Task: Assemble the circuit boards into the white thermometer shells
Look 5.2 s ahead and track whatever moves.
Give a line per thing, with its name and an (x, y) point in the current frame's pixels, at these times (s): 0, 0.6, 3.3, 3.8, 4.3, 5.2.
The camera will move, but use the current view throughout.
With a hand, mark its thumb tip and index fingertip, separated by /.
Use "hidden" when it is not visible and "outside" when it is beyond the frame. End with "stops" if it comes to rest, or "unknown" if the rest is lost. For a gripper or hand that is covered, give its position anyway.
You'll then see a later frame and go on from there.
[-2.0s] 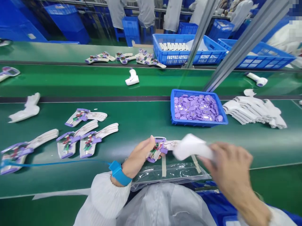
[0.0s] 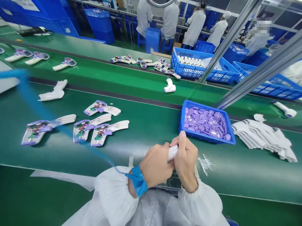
thermometer half shell with circuit board: (173, 156) (169, 156) hidden (154, 149) (160, 149) (153, 81)
white thermometer cover shell: (173, 152) (168, 154) hidden (153, 148) (159, 150) (153, 80)
thermometer half shell with circuit board: (66, 63) (66, 63) (66, 63) (66, 63) (66, 63) (123, 71)
right hand: (182, 134)/(173, 148) (175, 130)/(174, 147) unknown

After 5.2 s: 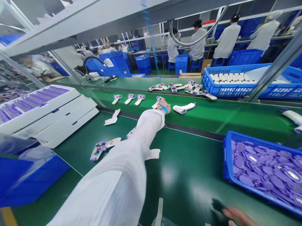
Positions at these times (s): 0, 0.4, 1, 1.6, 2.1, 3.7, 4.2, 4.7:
thermometer half shell with circuit board: (159, 102) (172, 107) (224, 221) (220, 217) (213, 217) hidden hidden (170, 151)
thermometer half shell with circuit board: (140, 99) (140, 99) (140, 99) (140, 99) (140, 99) hidden hidden (200, 179)
left hand: (172, 103)/(169, 102) (176, 115)/(173, 115) outside/(224, 220) outside outside unknown

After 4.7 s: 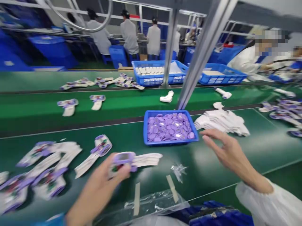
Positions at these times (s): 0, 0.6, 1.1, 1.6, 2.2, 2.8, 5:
thermometer half shell with circuit board: (132, 162) (119, 197) (106, 174) (78, 197) outside (76, 216) outside
white thermometer cover shell: hidden hidden (217, 124) (189, 144) (130, 187) (122, 185) (120, 190)
thermometer half shell with circuit board: (97, 102) (97, 102) (97, 102) (97, 102) (97, 102) (97, 102) (45, 153)
thermometer half shell with circuit board: (68, 106) (68, 106) (68, 106) (68, 106) (68, 106) (68, 106) (40, 170)
left hand: (131, 163)/(131, 159) (141, 184)/(143, 181) (119, 170)/(120, 169) (121, 170)/(131, 173) (128, 195)/(127, 173) (127, 193)/(125, 183) (109, 206)/(110, 194)
right hand: (204, 138)/(201, 134) (155, 178)/(153, 185) (214, 128)/(217, 125) unknown

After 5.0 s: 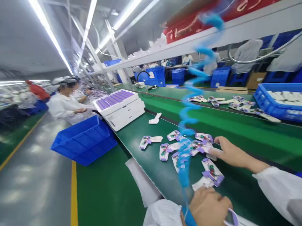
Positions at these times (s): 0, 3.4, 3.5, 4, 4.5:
thermometer half shell with circuit board: (235, 219) hidden outside outside outside
white thermometer cover shell: (243, 221) hidden outside outside outside
thermometer half shell with circuit board: (205, 139) (216, 141) stops
right hand: (208, 147)/(212, 142) outside outside outside outside

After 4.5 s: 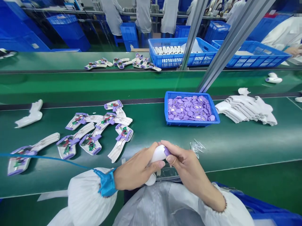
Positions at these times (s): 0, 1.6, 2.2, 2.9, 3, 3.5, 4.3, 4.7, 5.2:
thermometer half shell with circuit board: (158, 158) (164, 216) (154, 157) (157, 158) (160, 159) (162, 162) (163, 157) (111, 84) (119, 80)
white thermometer cover shell: (157, 156) (160, 217) (153, 155) (156, 156) (159, 157) (162, 160) (163, 156) (110, 84) (119, 79)
thermometer half shell with circuit board: (105, 122) (105, 122) (105, 122) (105, 122) (105, 122) (105, 122) (105, 122) (105, 122) (130, 135)
left hand: (165, 160)/(161, 161) (168, 199)/(173, 215) (162, 159)/(161, 158) (163, 159)/(163, 156) (162, 158)/(160, 159) (153, 145)/(146, 159) (148, 144)/(142, 149) (82, 92)/(86, 101) (129, 139)/(130, 134)
right hand: (168, 154)/(160, 142) (171, 197)/(161, 195) (171, 156)/(164, 151) (165, 156)/(159, 147) (166, 155)/(159, 151) (156, 166)/(154, 160) (155, 160)/(156, 162) (119, 122)/(125, 118) (136, 133)/(132, 125)

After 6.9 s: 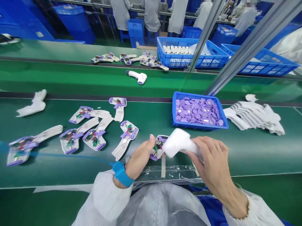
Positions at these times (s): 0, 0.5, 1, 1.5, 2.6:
thermometer half shell with circuit board: (160, 148) (162, 151) (163, 157) (170, 155) (159, 150)
white thermometer cover shell: (181, 143) (171, 131) (170, 143) (168, 155) (158, 155)
left hand: (155, 136)/(163, 146) (157, 146)/(161, 145) (147, 134)/(153, 138) (165, 159)/(163, 143) (167, 159)/(164, 153)
right hand: (187, 149)/(190, 141) (171, 135)/(171, 134) (175, 152)/(178, 142) (171, 165)/(172, 157) (160, 128)/(163, 147)

